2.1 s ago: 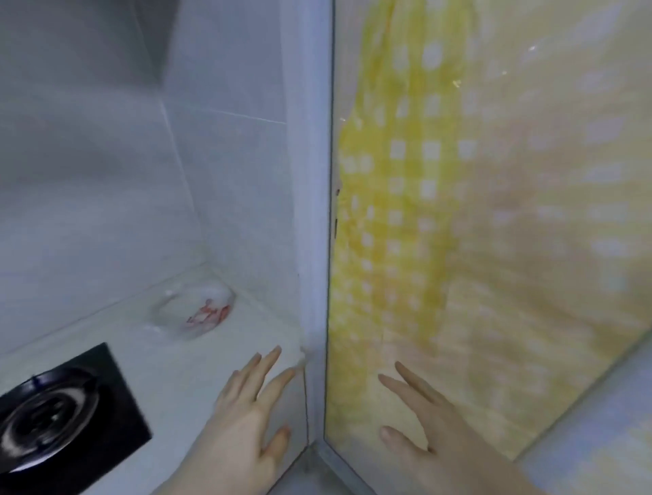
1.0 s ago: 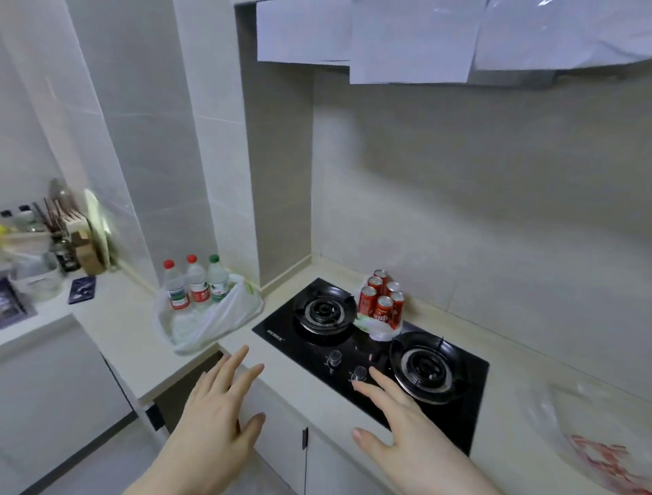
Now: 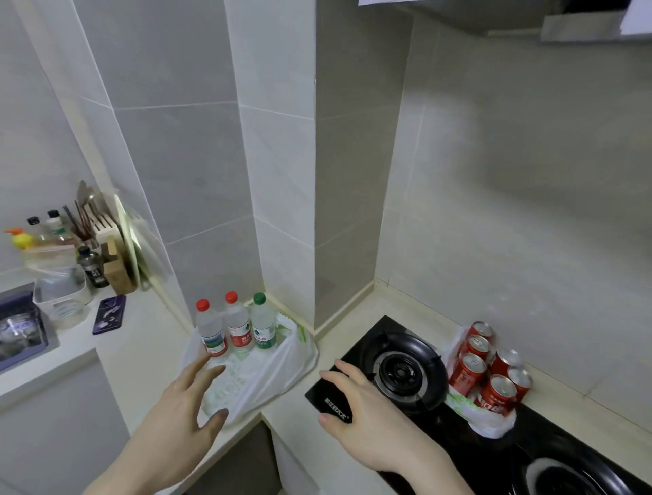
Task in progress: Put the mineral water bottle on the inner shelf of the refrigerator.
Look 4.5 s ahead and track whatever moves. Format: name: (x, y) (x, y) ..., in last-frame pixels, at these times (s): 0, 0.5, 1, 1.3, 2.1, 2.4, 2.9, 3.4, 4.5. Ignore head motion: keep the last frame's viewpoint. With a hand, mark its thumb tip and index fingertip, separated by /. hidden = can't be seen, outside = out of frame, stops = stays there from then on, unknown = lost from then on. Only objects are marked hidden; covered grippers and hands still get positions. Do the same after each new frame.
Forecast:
red-capped water bottle with red and white label: (237, 322) (237, 322) (237, 322) (242, 325) (315, 341) (399, 429) outside hidden hidden
green-capped water bottle: (263, 322) (263, 322) (257, 319) (259, 323) (367, 397) outside hidden hidden hidden
left hand: (230, 405)/(227, 360) (227, 325)/(225, 300) (229, 300)/(236, 287) (226, 304)/(234, 299) (310, 316)/(322, 302) (413, 415)/(434, 399) unknown
right hand: (320, 409)/(320, 363) (278, 322)/(282, 294) (249, 306)/(256, 285) (256, 305)/(256, 299) (357, 371)/(369, 352) outside unknown

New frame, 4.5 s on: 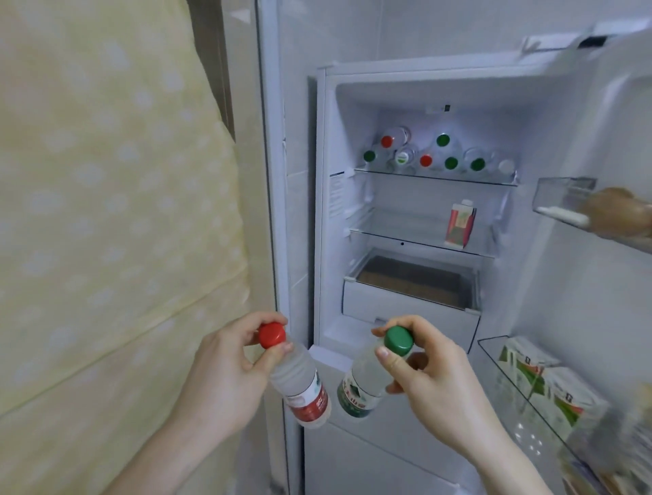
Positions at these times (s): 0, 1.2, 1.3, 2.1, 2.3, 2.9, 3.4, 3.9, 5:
red-capped water bottle with red and white label: (297, 380) (376, 128) (379, 127) (410, 129) (414, 131) (418, 130) (416, 130) (416, 129) (392, 134)
green-capped water bottle: (371, 377) (449, 148) (454, 142) (462, 131) (461, 132) (460, 133) (458, 132) (460, 133) (427, 135)
left hand: (288, 347)/(288, 329) (366, 124)/(358, 117) (371, 125)/(364, 118) (414, 137)/(406, 127) (419, 138)/(410, 134) (420, 141)/(418, 136) (420, 153)/(420, 136) (420, 153)/(420, 129) (342, 287)/(352, 265)
right hand: (382, 348)/(383, 337) (466, 147)/(479, 140) (470, 142)/(483, 134) (465, 134)/(474, 124) (465, 136)/(473, 128) (462, 140)/(468, 131) (469, 142)/(466, 131) (469, 139)/(470, 131) (382, 261)/(376, 235)

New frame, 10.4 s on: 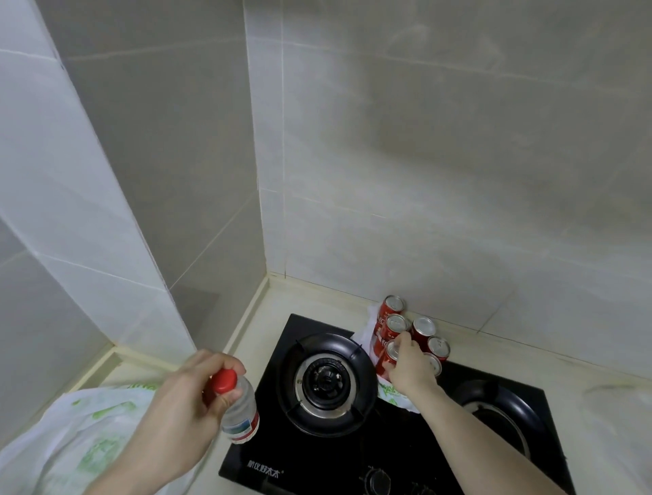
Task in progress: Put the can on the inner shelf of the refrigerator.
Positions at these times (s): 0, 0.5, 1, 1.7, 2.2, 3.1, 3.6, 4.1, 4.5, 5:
red-capped water bottle with blue-green picture label: (236, 408) (247, 419) (352, 483) outside hidden hidden hidden hidden hidden hidden
red cola can: (389, 359) (402, 383) outside hidden hidden hidden hidden hidden hidden hidden
left hand: (234, 396)/(242, 383) (247, 407)/(255, 393) (352, 463)/(372, 457) outside unknown
right hand: (388, 363)/(398, 340) (403, 382)/(419, 352) outside unknown

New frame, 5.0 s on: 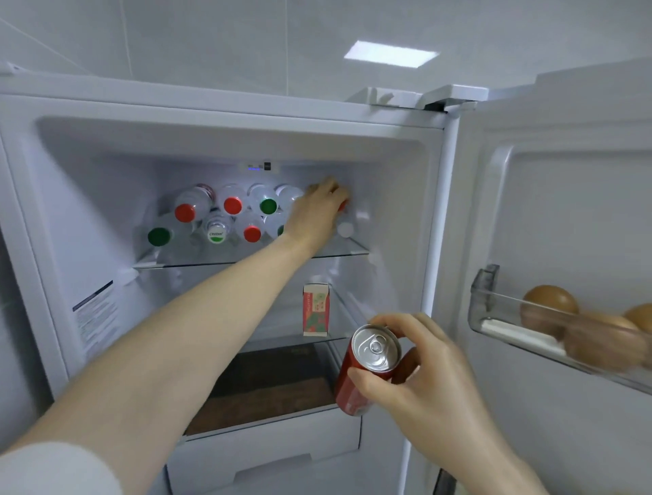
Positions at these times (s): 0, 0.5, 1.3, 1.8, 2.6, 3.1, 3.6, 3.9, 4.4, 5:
red-capped water bottle with blue-green picture label: (340, 204) (333, 202) (324, 199) stops
red cola can: (365, 369) (389, 391) (417, 412) (272, 323) (276, 302) (286, 289) (288, 287) (277, 283) (265, 276) (218, 269)
small red and cream drink carton: (316, 309) (316, 309) (316, 309) (316, 309) (316, 309) (314, 310) (317, 306) (320, 307) (336, 301) (338, 301)
left hand: (327, 212)/(338, 205) (327, 213)/(335, 201) (311, 270)/(327, 265) (223, 360)/(233, 337) (286, 319)/(276, 290) (297, 297)/(287, 288) (299, 293)/(290, 283) (289, 292)/(276, 279) (279, 288)/(260, 279) (233, 283)/(215, 281)
right hand: (356, 380)/(368, 334) (375, 408)/(385, 352) (390, 419)/(398, 359) (266, 308)/(284, 277) (273, 288)/(295, 265) (315, 308)/(313, 287) (319, 301)/(323, 276) (316, 296)/(322, 275) (335, 295)/(338, 265) (262, 335)/(264, 321)

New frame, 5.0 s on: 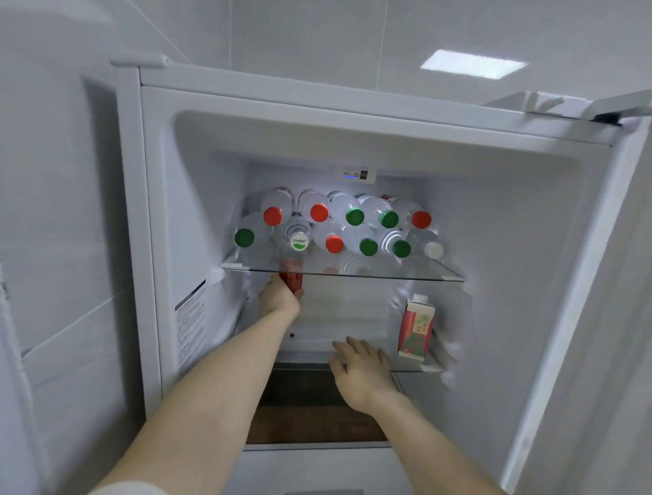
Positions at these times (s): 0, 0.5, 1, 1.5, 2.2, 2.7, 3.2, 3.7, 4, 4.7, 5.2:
red cola can: (291, 276) (279, 269) (293, 291) hidden hidden hidden hidden hidden hidden hidden hidden
left hand: (302, 291)/(284, 287) (291, 288)/(272, 285) (286, 411)/(283, 387) unknown
right hand: (333, 353)/(333, 338) (334, 353)/(335, 337) (337, 378)/(334, 358) unknown

